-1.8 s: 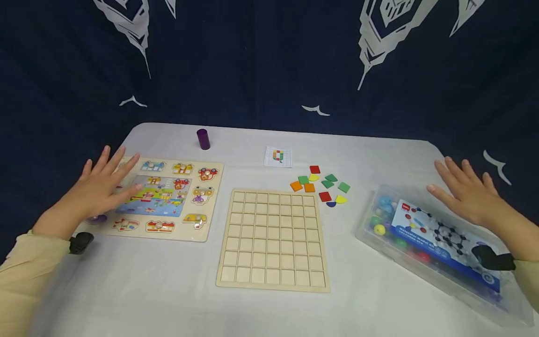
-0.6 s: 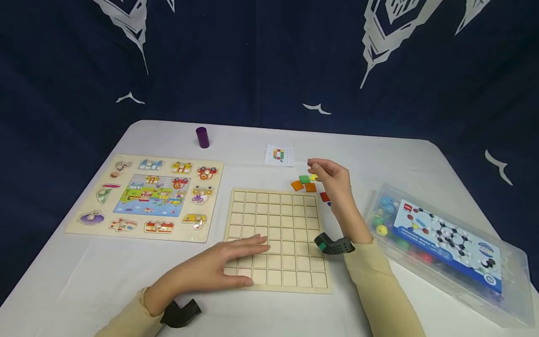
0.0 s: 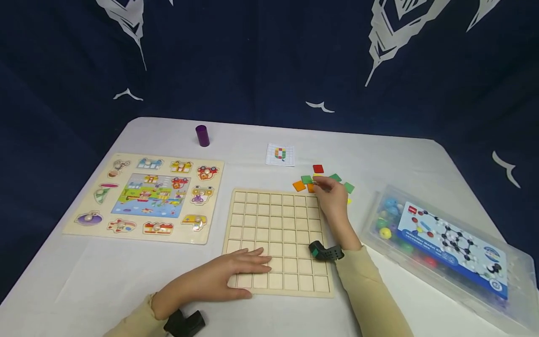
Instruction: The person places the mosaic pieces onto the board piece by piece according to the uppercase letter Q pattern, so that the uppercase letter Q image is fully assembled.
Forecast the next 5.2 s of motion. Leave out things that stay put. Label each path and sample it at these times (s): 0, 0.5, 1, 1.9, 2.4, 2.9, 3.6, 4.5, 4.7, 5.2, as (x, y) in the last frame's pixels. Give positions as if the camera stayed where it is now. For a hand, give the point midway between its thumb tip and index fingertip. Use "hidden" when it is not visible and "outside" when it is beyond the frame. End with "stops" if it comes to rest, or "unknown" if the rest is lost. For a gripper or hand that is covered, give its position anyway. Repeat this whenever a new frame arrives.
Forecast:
orange square tile: (311, 188) (311, 188) (311, 187) (310, 178) (272, 200) (264, 216) stops
right hand: (320, 182) (320, 185) (318, 185) (318, 176) (282, 197) (272, 213) (270, 217) (307, 181) (306, 183) (304, 186)

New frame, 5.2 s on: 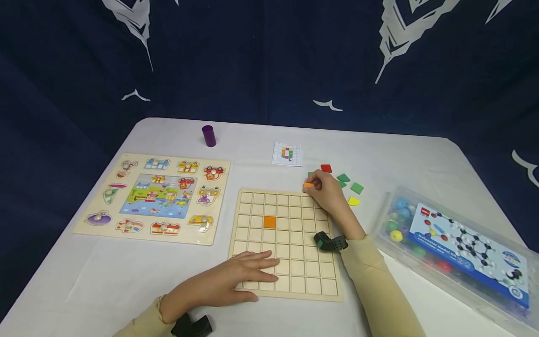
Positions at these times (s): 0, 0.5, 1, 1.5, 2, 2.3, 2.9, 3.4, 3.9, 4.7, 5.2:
orange square tile: (308, 185) (307, 183) (282, 208) (270, 228) (270, 234) stops
green square tile: (310, 174) (310, 174) (310, 174) (310, 174) (310, 174) (310, 174) (310, 174) (310, 174) (313, 176) (311, 171) (306, 186)
right hand: (312, 187) (315, 180) (293, 205) (279, 224) (277, 229) (277, 229) (310, 175) (325, 166) (320, 176) (322, 167) (317, 183)

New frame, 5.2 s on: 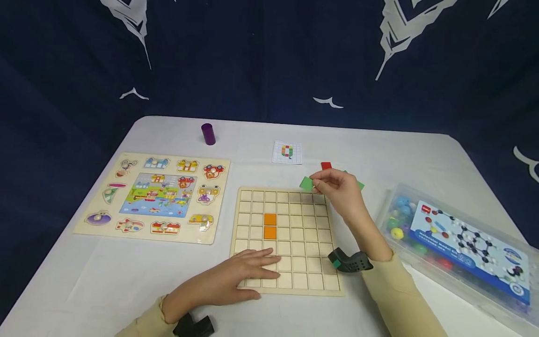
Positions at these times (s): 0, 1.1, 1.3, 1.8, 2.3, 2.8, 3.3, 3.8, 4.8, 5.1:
green square tile: (307, 184) (296, 220) stops
right hand: (318, 181) (304, 216) (304, 215) (352, 152) (327, 183) (324, 237) (325, 243) stops

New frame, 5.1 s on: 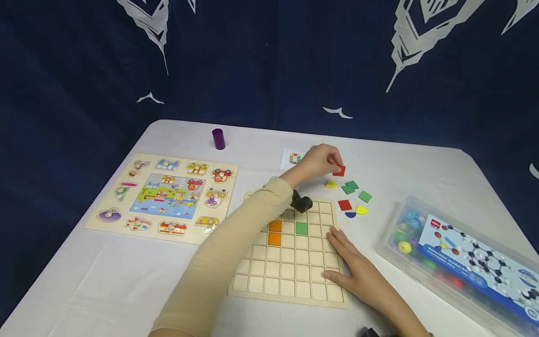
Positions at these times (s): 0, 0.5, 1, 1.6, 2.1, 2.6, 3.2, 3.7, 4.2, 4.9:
red square tile: (339, 171) (295, 200) (290, 211) stops
green quarter-circle tile: (348, 189) (348, 189) (348, 189) (348, 189) (348, 189) (349, 192) (352, 194) (352, 194) (328, 180) (276, 208)
left hand: (345, 169) (301, 198) (294, 208) (293, 211) (341, 178) (356, 189) (358, 192) (358, 193) (336, 178) (284, 204)

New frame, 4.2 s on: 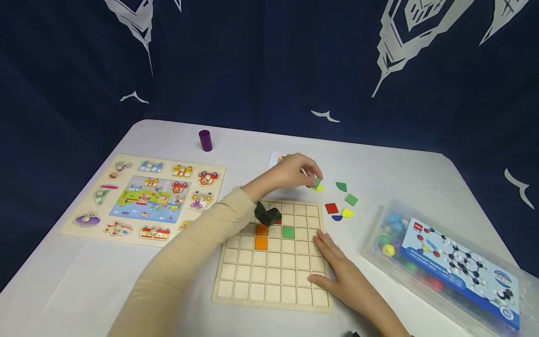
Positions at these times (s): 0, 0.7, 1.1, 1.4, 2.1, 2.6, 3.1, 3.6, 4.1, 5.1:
green quarter-circle tile: (315, 183) (263, 211) (263, 215) stops
green quarter-circle tile: (341, 186) (341, 186) (341, 186) (341, 186) (341, 186) (341, 186) (343, 188) (344, 187) (352, 181) (292, 211)
left hand: (323, 181) (272, 207) (271, 212) (270, 214) (304, 184) (351, 177) (350, 183) (349, 187) (358, 181) (299, 208)

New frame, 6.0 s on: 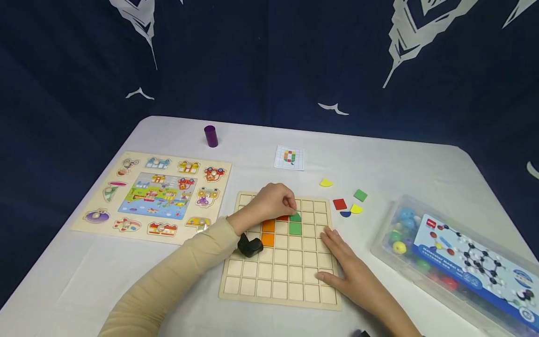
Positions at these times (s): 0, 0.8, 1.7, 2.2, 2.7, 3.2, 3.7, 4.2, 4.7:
red square tile: (339, 204) (339, 204) (340, 208) (341, 204) (344, 207) (322, 205) (281, 250) (280, 255) (280, 255)
left hand: (301, 213) (328, 190) (349, 205) (348, 207) (350, 205) (328, 202) (287, 247) (285, 252) (284, 253)

